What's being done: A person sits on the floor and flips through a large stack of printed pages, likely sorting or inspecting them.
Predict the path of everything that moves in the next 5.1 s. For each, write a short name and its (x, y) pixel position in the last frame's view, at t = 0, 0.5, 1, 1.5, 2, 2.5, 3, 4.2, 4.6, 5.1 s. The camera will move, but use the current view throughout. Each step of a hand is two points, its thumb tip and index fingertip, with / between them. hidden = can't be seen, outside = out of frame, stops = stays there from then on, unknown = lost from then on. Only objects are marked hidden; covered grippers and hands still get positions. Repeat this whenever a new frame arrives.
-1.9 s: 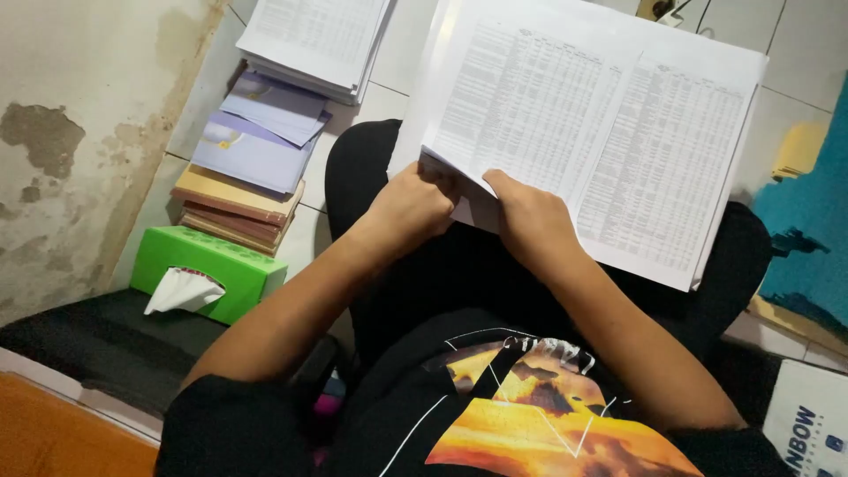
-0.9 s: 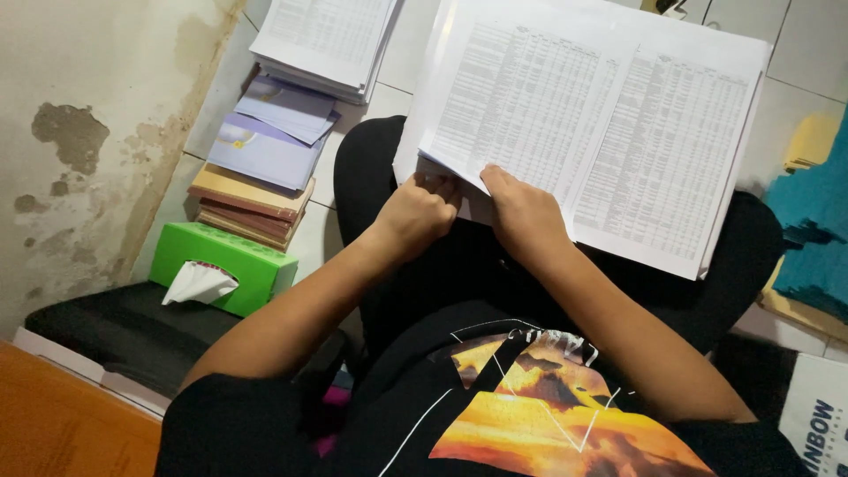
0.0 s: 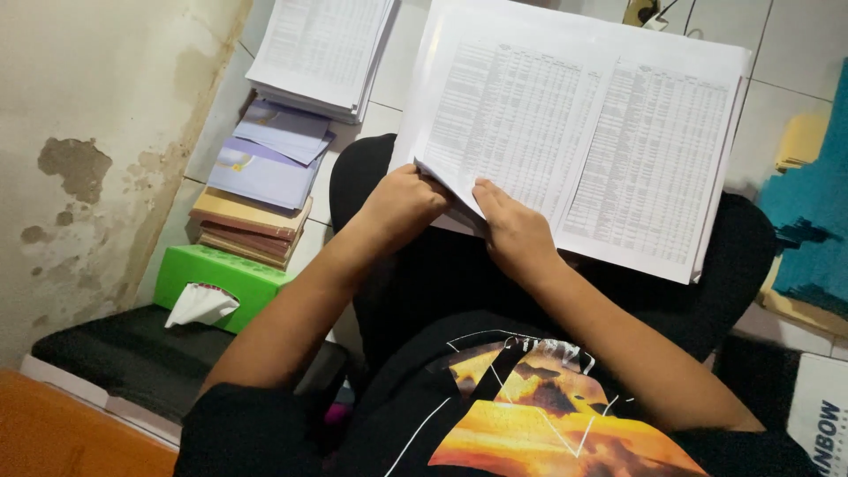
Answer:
bundle of printed white pages: (513, 136) (512, 133) (520, 132) (630, 100) (657, 169) (647, 164) (644, 165) (519, 127) (503, 126) (510, 128)
left hand: (444, 203)/(434, 208) (448, 191)/(435, 204) (432, 180)/(418, 194) (553, 192)/(559, 167) (562, 250)/(559, 249) (567, 265)/(560, 256) (557, 273)/(552, 265) (443, 235)/(445, 210) (438, 216)/(428, 217) (436, 212)/(440, 221)
right hand: (487, 216)/(476, 193) (490, 220)/(475, 191) (490, 216)/(477, 190) (662, 137)/(654, 153) (639, 255)/(622, 219) (632, 254)/(615, 224) (617, 256)/(615, 224) (507, 188)/(497, 161) (490, 209)/(476, 186) (489, 205)/(469, 192)

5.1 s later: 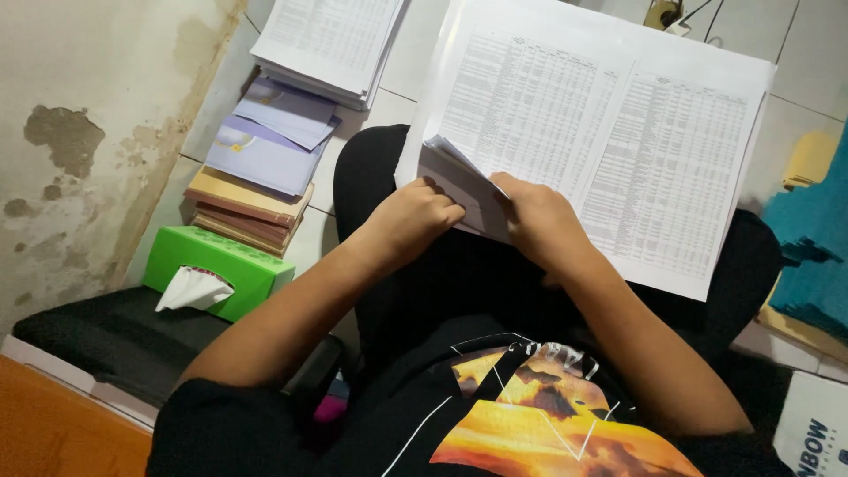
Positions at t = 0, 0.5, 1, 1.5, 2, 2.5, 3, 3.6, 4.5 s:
bundle of printed white pages: (530, 127) (525, 126) (528, 127) (605, 105) (680, 162) (692, 136) (518, 119) stops
left hand: (448, 209)/(451, 218) (442, 238)/(445, 206) (446, 215)/(430, 212) (560, 194)/(582, 189) (581, 266)/(573, 257) (482, 208)/(489, 188) (445, 221)/(450, 200) (446, 223)/(455, 197) (445, 195)/(449, 193)
right hand: (504, 205)/(482, 190) (498, 207)/(478, 190) (506, 215)/(492, 190) (623, 144)/(620, 161) (636, 260)/(638, 229) (713, 219)/(716, 234) (504, 203)/(485, 179) (502, 208)/(478, 187) (503, 219)/(484, 184)

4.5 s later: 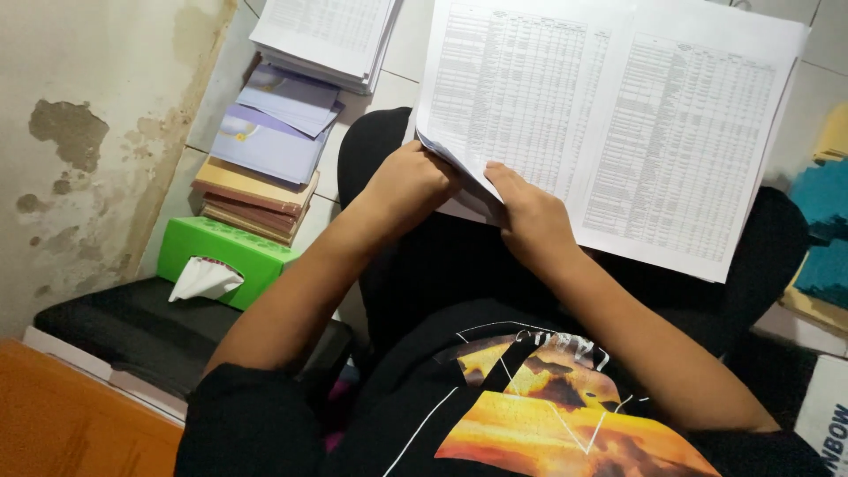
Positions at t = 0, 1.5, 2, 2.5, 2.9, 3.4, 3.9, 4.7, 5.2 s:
bundle of printed white pages: (519, 102) (680, 73) (519, 116) (845, 99) (676, 144) (674, 152) (516, 101) (776, 110) (686, 152)
left hand: (446, 185)/(450, 182) (460, 212)/(450, 177) (449, 194)/(441, 204) (600, 239)/(599, 225) (576, 258)/(574, 241) (553, 195)/(551, 187) (434, 200)/(427, 197) (581, 244)/(583, 221) (584, 244)/(586, 242)
right hand: (505, 208)/(485, 173) (694, 174)/(686, 145) (476, 211)/(478, 178) outside (630, 234)/(628, 198) (682, 218)/(682, 220) (487, 183)/(480, 172) (797, 169)/(799, 152) (659, 244)/(636, 206)

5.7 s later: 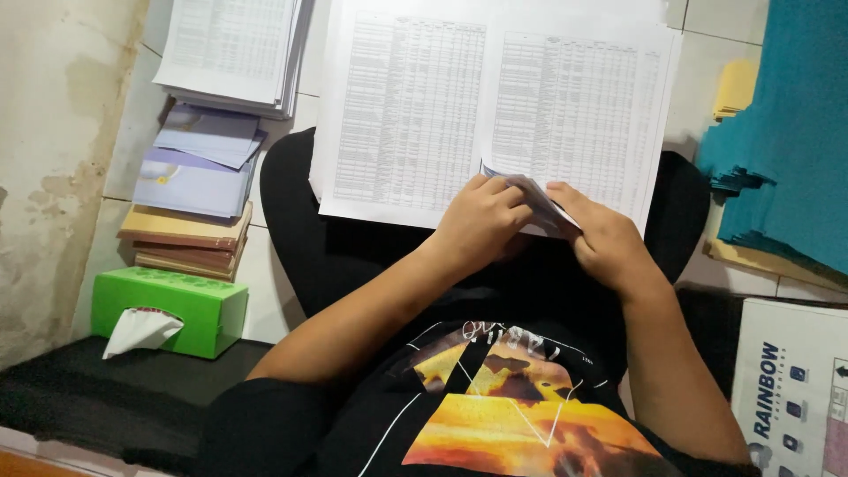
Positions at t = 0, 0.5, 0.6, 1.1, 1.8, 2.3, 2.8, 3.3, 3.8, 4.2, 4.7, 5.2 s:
bundle of printed white pages: (580, 130) (591, 78) (524, 49) (433, 109) (612, 92) (576, 130) (429, 100) (463, 74) (581, 110) (582, 124) (446, 99) (453, 65)
left hand: (527, 228)/(522, 215) (382, 210)/(369, 188) (373, 228)/(365, 200) (382, 207)/(378, 208) (513, 220)/(515, 216) (493, 193)/(493, 186) (372, 214)/(356, 204) (411, 139)/(406, 107) (505, 226)/(499, 216) (506, 195)/(510, 183) (390, 195)/(379, 200) (390, 132)/(357, 89)
right hand: (572, 222)/(549, 191) (612, 156)/(624, 168) (540, 130)/(542, 96) (394, 213)/(407, 173) (612, 178)/(578, 154) (586, 206)/(578, 178) (417, 179)/(409, 169) (490, 113)/(485, 119) (570, 200)/(560, 173) (581, 207)/(569, 177) (432, 180)/(427, 168) (493, 128)/(507, 158)

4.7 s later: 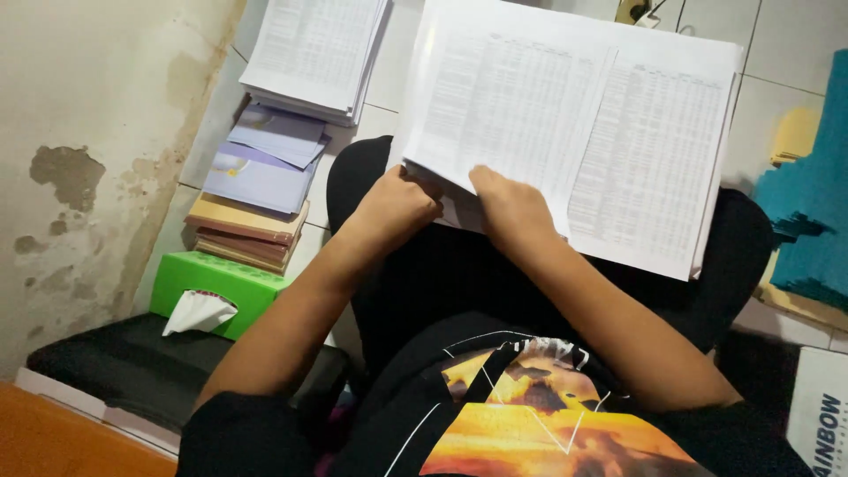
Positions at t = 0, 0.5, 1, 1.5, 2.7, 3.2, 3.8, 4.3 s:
bundle of printed white pages: (509, 122) (533, 92) (593, 129) (575, 131) (574, 137) (586, 170) (638, 153) (617, 206)
left hand: (441, 207)/(431, 211) (467, 147)/(446, 105) (474, 122)/(471, 99) (452, 132)/(453, 106) (460, 140)/(440, 112) (483, 178)/(484, 137) (539, 163)/(537, 143) (514, 190)/(493, 164)
right hand: (483, 198)/(480, 186) (565, 154)/(573, 183) (683, 161)/(689, 149) (659, 163)/(668, 156) (698, 173)/(708, 146) (658, 220)/(682, 185) (680, 224)/(714, 200) (707, 249)/(718, 230)

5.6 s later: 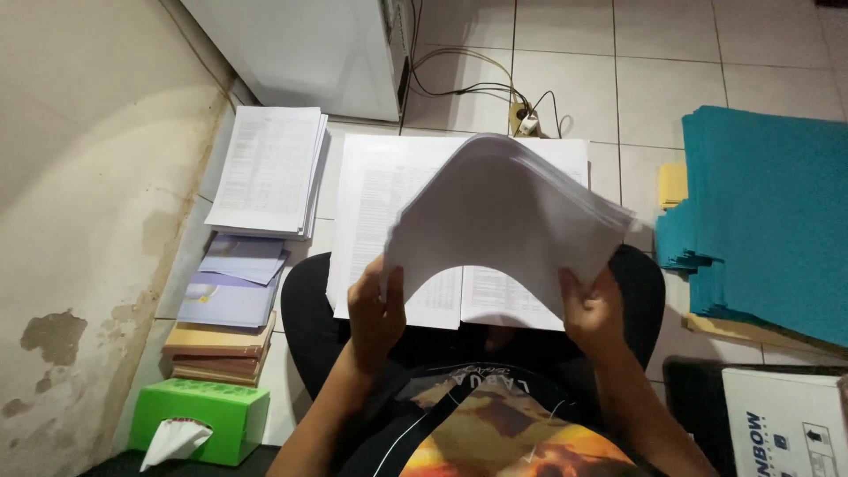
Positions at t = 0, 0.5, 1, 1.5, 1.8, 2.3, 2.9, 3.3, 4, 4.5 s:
bundle of printed white pages: (501, 212) (487, 265) (493, 226) (482, 246) (488, 247) (483, 262) (499, 214) (496, 245) (484, 208) (486, 237)
left hand: (397, 270)/(399, 250) (384, 268)/(381, 258) (408, 260)/(404, 246) (392, 263)/(365, 238) (390, 257)/(392, 238) (383, 250)/(338, 229) (395, 260)/(393, 241) (384, 255)/(394, 243) (435, 249)/(443, 228) (395, 248)/(358, 212)
right hand: (562, 278)/(572, 253) (590, 273)/(608, 248) (547, 266)/(568, 257) (567, 278)/(607, 237) (573, 267)/(579, 248) (573, 263)/(605, 227) (583, 277)/(590, 256) (581, 264)/(579, 245) (517, 254)/(524, 231) (575, 255)/(577, 231)

